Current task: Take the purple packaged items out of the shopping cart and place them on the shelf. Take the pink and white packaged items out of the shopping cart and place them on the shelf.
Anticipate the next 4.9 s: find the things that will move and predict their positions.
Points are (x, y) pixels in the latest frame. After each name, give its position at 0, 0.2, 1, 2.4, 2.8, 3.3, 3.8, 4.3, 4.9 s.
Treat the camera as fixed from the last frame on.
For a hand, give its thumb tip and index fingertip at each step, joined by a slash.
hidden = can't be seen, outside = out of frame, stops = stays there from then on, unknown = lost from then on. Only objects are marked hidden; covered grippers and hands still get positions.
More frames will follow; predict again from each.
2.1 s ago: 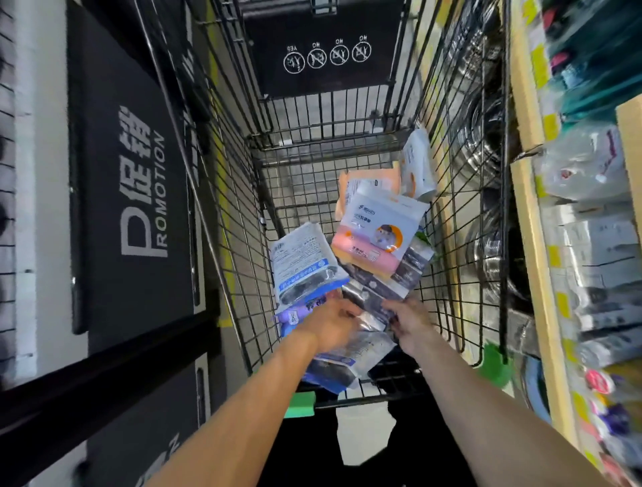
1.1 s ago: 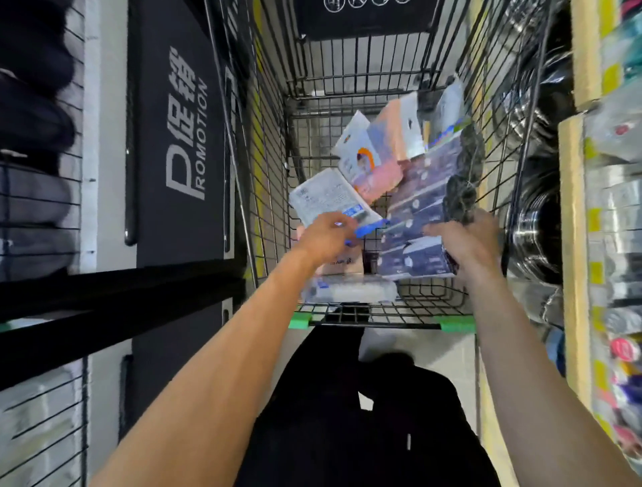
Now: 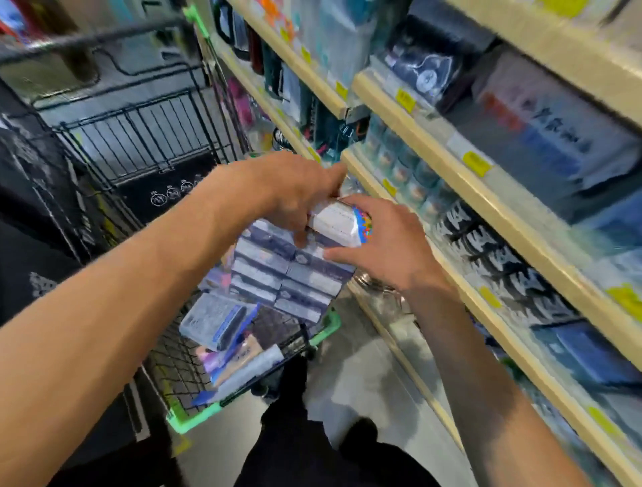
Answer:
black wire shopping cart: (191, 231) (191, 231) (191, 231) (191, 231) (213, 209) (230, 274) (278, 390) outside outside
purple multipack of tissues: (296, 263) (344, 229) (520, 129) (564, 141) stops
left hand: (306, 248)/(333, 183) (358, 206)/(383, 115) (445, 112)/(465, 82) (292, 182)/(298, 172) (162, 306)/(136, 291) (159, 396)/(158, 396) outside outside outside
right hand: (318, 255)/(337, 204) (370, 216)/(393, 190) (527, 178)/(549, 202) (364, 222)/(360, 222) (328, 257)/(328, 262) (334, 300)/(345, 301) (409, 428)/(418, 440) outside outside

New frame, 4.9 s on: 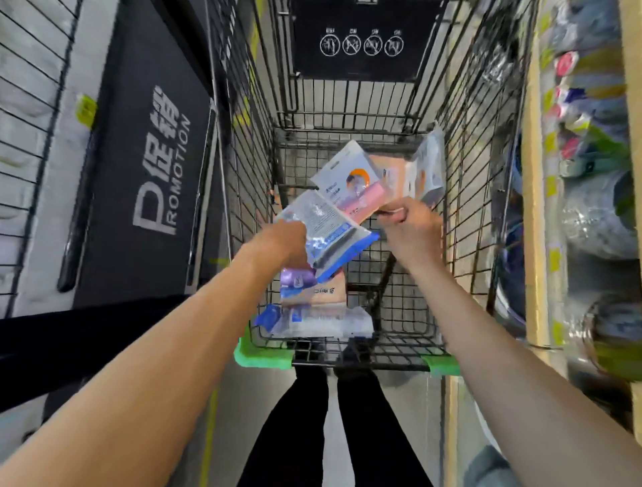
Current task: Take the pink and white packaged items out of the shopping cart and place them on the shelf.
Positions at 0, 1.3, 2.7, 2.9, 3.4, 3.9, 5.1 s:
pink and white pouch: (352, 183) (406, 201) outside hidden hidden outside hidden
peach pouch with white top: (393, 178) (382, 167) hidden hidden hidden hidden hidden
purple and peach pouch: (313, 285) (313, 285) hidden hidden hidden hidden (305, 270)
left hand: (307, 263)/(301, 246) (375, 222)/(384, 173) outside outside outside outside (291, 285)/(289, 287)
right hand: (386, 216)/(387, 207) (399, 225)/(416, 231) outside outside outside outside (342, 284)/(344, 284)

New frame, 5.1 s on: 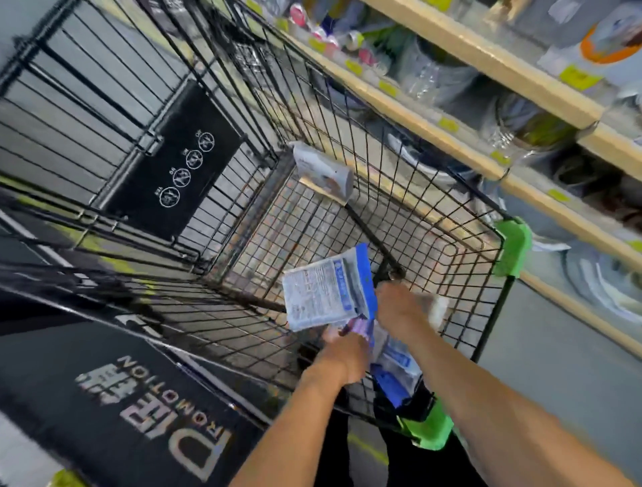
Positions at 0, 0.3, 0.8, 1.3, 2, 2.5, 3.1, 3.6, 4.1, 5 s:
gray and white pouch: (323, 173) (323, 173) (323, 173) (323, 173) (328, 178) (326, 203) (332, 261) (371, 164) outside outside
purple and peach pouch: (351, 329) (349, 325) (352, 340) (389, 271) (368, 256) (377, 247) (383, 235) (436, 76) outside hidden
left hand: (364, 354)/(362, 355) (356, 362)/(356, 343) (342, 277)/(345, 275) (316, 240)/(319, 235) (310, 164)/(304, 143) (322, 207)/(315, 193) (343, 253)/(341, 237) (360, 146)/(358, 135) outside outside
right hand: (382, 305)/(382, 301) (368, 315)/(369, 297) (358, 327)/(355, 300) (389, 264)/(400, 260) (380, 250)/(385, 243) (382, 253)/(399, 255) (363, 233)/(367, 213) (465, 151)/(442, 131) (540, 1)/outside outside

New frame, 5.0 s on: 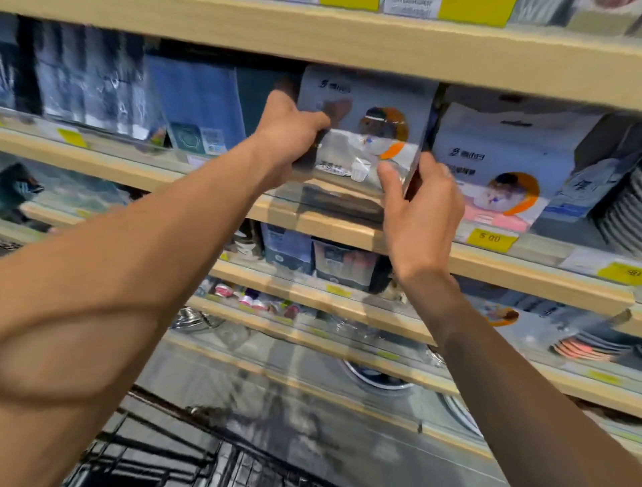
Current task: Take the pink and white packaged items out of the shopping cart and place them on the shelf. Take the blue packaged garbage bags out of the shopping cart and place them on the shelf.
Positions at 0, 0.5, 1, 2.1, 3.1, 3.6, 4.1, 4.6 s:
gray and white pouch: (363, 136) (369, 143) (358, 158) stops
left hand: (340, 115)/(319, 115) (332, 158)/(306, 156) (312, 288)/(314, 292) (313, 371)/(321, 374) outside outside outside outside
right hand: (390, 160)/(403, 179) (406, 182)/(413, 165) (489, 284)/(508, 271) (378, 434)/(375, 430) outside outside outside outside

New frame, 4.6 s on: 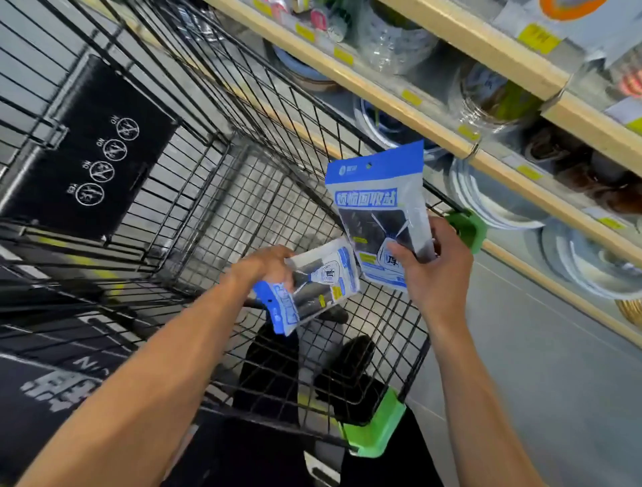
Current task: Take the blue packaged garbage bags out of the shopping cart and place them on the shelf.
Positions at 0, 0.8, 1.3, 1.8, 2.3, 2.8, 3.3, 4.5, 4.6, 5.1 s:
blue garbage bag pack: (382, 216) (335, 236) (326, 216) (439, 72) hidden outside outside outside outside outside
blue garbage bag pack: (309, 284) (279, 229) (259, 208) (325, 64) outside outside outside hidden hidden hidden
left hand: (291, 293)/(293, 263) (291, 233)/(297, 242) (268, 214)/(251, 213) (322, 91)/(324, 58) outside outside outside outside unknown
right hand: (389, 242)/(409, 226) (346, 248)/(356, 239) (343, 244)/(351, 229) (455, 118)/(441, 142) outside outside outside unknown

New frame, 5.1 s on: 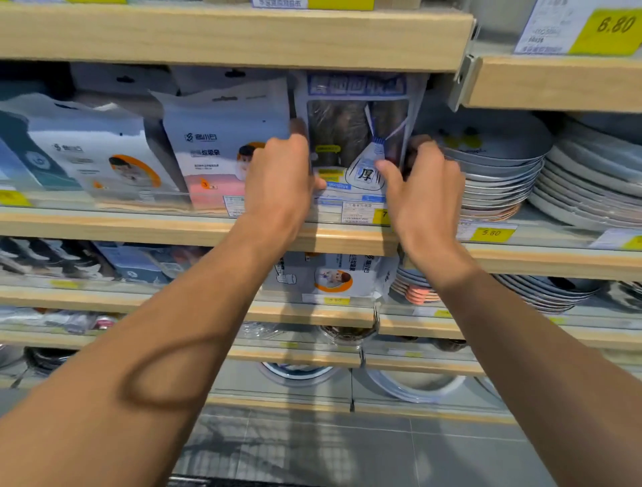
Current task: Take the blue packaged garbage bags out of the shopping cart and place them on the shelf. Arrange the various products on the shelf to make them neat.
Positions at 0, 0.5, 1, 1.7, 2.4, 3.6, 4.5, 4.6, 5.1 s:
black wire shopping cart: (226, 482) (226, 482) (226, 482) outside outside outside outside outside outside
left hand: (322, 178)/(294, 158) (320, 184)/(318, 186) (164, 298)/(172, 298) outside unknown
right hand: (381, 153)/(404, 150) (389, 164)/(418, 162) (174, 288)/(179, 287) outside outside outside outside outside outside

